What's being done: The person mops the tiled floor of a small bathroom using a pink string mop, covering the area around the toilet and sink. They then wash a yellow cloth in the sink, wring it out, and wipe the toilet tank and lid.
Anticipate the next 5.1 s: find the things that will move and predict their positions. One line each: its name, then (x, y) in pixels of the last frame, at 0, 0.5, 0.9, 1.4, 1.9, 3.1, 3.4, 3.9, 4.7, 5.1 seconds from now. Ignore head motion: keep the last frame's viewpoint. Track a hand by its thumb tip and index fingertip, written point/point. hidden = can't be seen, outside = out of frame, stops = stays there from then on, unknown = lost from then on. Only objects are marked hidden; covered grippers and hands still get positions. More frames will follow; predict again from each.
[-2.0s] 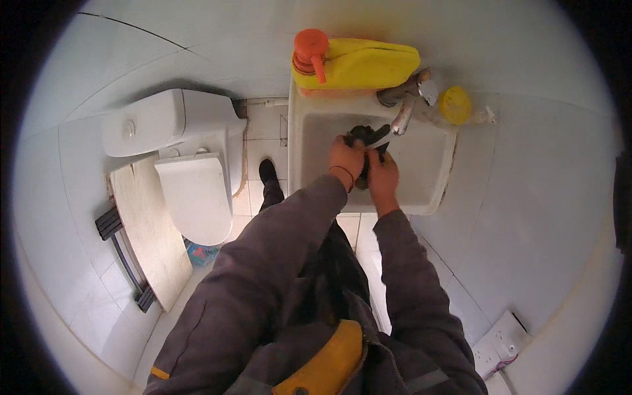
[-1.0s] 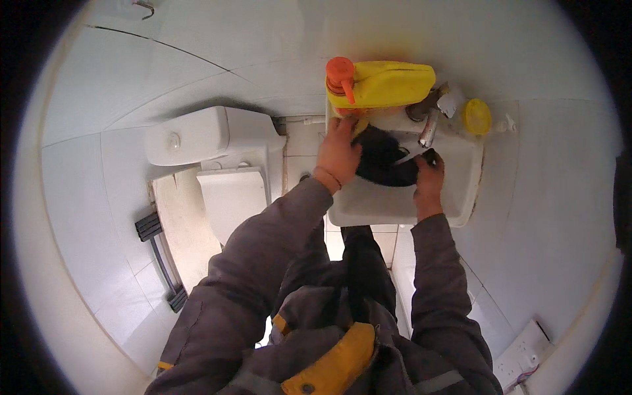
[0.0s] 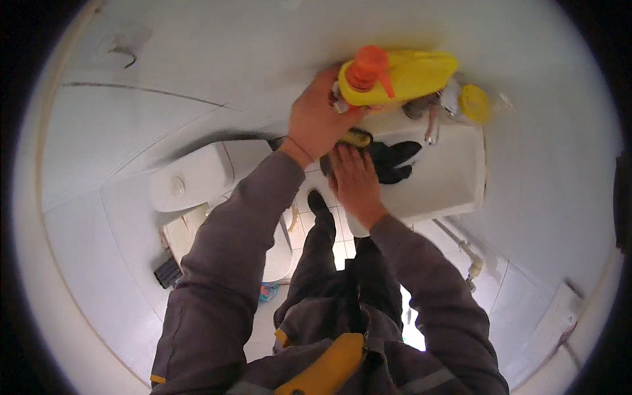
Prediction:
yellow and black cloth: (378, 157) (383, 145) (375, 143) (377, 173) (379, 183) (408, 166) (424, 166) (403, 155) (421, 139) (422, 148)
yellow detergent jug with orange pump: (395, 77) (338, 63) (334, 57) (352, 83) (358, 82) (340, 77) (347, 79) (361, 80) stops
left hand: (366, 109)/(344, 72) (313, 115)/(287, 74) (309, 116)/(278, 68) (332, 117)/(313, 85) (335, 117)/(315, 84) (315, 114)/(308, 100) (320, 111)/(309, 97) (347, 160)/(350, 155) (381, 181)/(381, 168) (363, 200)/(365, 190)
right hand: (335, 172)/(340, 148) (335, 134)/(349, 112) (320, 151)/(329, 132) (338, 217)/(340, 198) (365, 253)/(365, 235) (422, 215)/(427, 202) (427, 198)/(436, 190) (387, 166)/(395, 159) (451, 142)/(452, 122) (453, 141)/(453, 134)

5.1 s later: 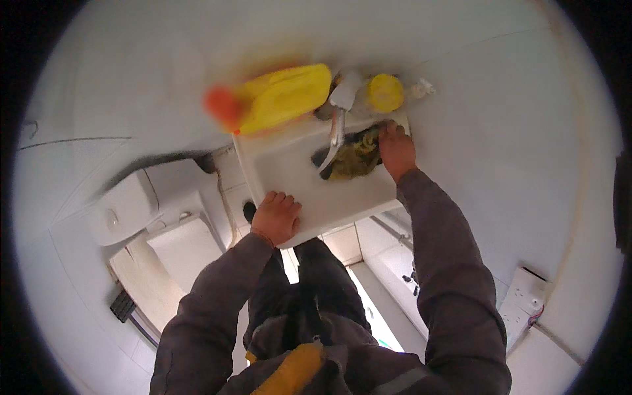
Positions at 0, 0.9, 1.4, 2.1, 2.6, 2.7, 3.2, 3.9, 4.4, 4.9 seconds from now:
yellow and black cloth: (353, 156) (353, 167) (335, 170) (365, 164) (349, 160) (347, 161) (321, 178) (336, 160) (319, 149) (322, 145)
left hand: (294, 216)/(295, 206) (295, 213)/(294, 206) (298, 214)/(298, 201) (298, 215)/(296, 206) (293, 213)/(291, 206) (294, 213)/(291, 206) (294, 215)/(301, 193) (289, 213)/(289, 207) stops
right hand: (385, 145)/(385, 138) (401, 179)/(399, 168) (379, 176)/(380, 167) (408, 198)/(417, 185) (383, 145)/(387, 135) (383, 161)/(387, 153) (299, 220)/(310, 213) (356, 153)/(364, 151) (328, 135)/(334, 135) (341, 135)/(346, 132)

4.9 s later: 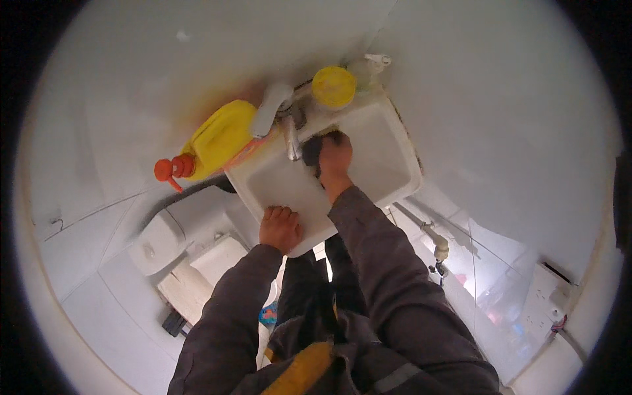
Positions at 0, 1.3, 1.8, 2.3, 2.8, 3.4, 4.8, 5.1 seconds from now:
yellow and black cloth: (318, 149) (354, 127) (324, 107) (334, 111) (343, 159) (317, 165) (340, 190) (357, 183)
clear jar with yellow lid: (333, 89) hidden (336, 186) (353, 151) (346, 85) (344, 90) stops
left hand: (297, 226)/(295, 220) (345, 97)/(338, 64) (348, 206)/(353, 166) (351, 172)/(349, 122) (349, 98)/(346, 65) (297, 213)/(290, 197) (326, 224)/(341, 202) (369, 223)/(367, 192)
right hand: (333, 135)/(340, 130) (355, 116)/(375, 102) (316, 117)/(309, 98) (322, 132)/(321, 114) (355, 161)/(368, 142) (326, 178)/(339, 155) (304, 250)/(322, 232) (352, 219)/(372, 202)

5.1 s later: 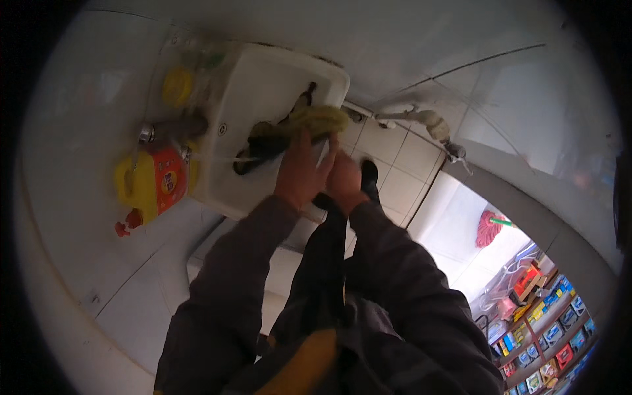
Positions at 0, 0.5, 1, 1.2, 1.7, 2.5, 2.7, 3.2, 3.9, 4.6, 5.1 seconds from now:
yellow and black cloth: (292, 129) (297, 109) (307, 99) (299, 119) (277, 173) (277, 116) (266, 110) (267, 161) (277, 130) (291, 147) (265, 145)
left hand: (327, 155)/(305, 129) (326, 128)/(310, 110) (325, 107)/(314, 99) (306, 161)/(301, 140) (288, 227)/(281, 211) (335, 96)/(315, 76) (328, 89)/(313, 71) (283, 176)/(269, 168) (267, 139)/(261, 143) (258, 137)/(263, 137) (250, 151)/(266, 146)
right hand: (324, 162)/(330, 133) (349, 139)/(351, 106) (349, 120)/(346, 84) (320, 196)/(327, 160) (293, 237)/(294, 234) (303, 81)/(300, 62) (288, 74)/(288, 57) (274, 144)/(283, 132) (273, 116)/(275, 100) (257, 124)/(267, 115) (265, 146)/(270, 134)

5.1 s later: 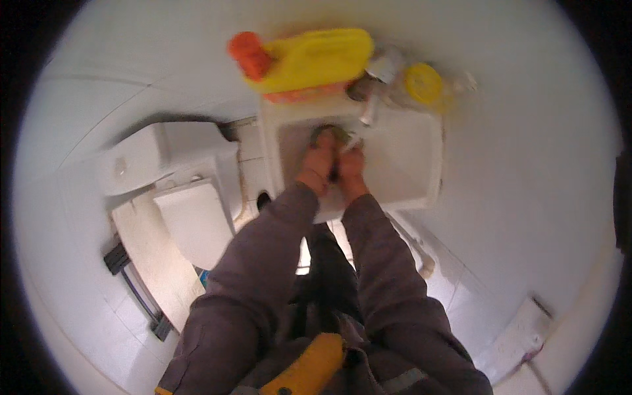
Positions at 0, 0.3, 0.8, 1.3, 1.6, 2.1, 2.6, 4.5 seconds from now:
yellow and black cloth: (334, 142) (327, 146) (344, 156) (360, 157) (346, 154) (351, 145) (356, 140) (355, 171)
chrome faucet lever: (383, 67) (383, 67) (383, 67) (383, 67) (389, 67) (353, 66) stops
left hand: (327, 134)/(331, 142) (325, 130)/(319, 131) (335, 169)/(343, 138) (342, 165)/(344, 143) (336, 160)/(340, 139) (347, 158)/(344, 126) (352, 159)/(351, 134) (337, 167)/(346, 146)
right hand: (334, 143)/(342, 139) (337, 137)/(337, 143) (357, 140)/(364, 138) (397, 133)/(406, 121) (380, 112)/(381, 80) (361, 145)/(362, 127) (380, 142)/(381, 124) (350, 161)/(341, 158)

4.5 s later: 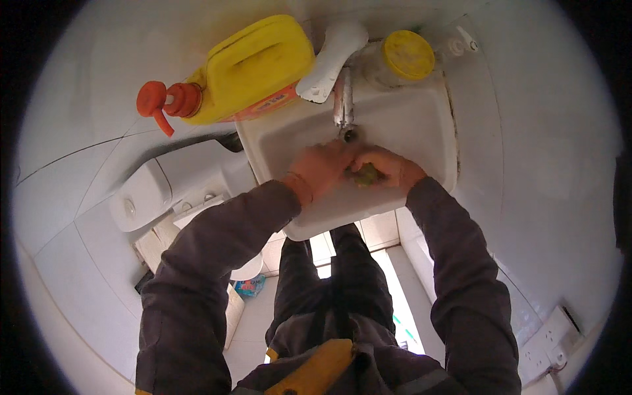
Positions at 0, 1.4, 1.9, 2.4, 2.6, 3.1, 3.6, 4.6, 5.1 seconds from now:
yellow and black cloth: (365, 173) (339, 150) (334, 179) (337, 155) (330, 169) (338, 168) (379, 151) (349, 210) (428, 193)
left hand: (344, 172)/(351, 147) (328, 171)/(330, 156) (337, 198)/(329, 190) (331, 160)/(337, 140) (334, 182)/(333, 186) (330, 161)/(333, 151) (358, 175)/(356, 147) (253, 274)/(252, 263) (269, 290)/(267, 280)
right hand: (357, 164)/(348, 160) (358, 162)/(357, 151) (348, 181)/(344, 170) (346, 158)/(341, 156) (350, 179)/(347, 151) (333, 177)/(342, 164) (396, 171)/(388, 153) (349, 214)/(358, 193) (434, 188)/(441, 176)

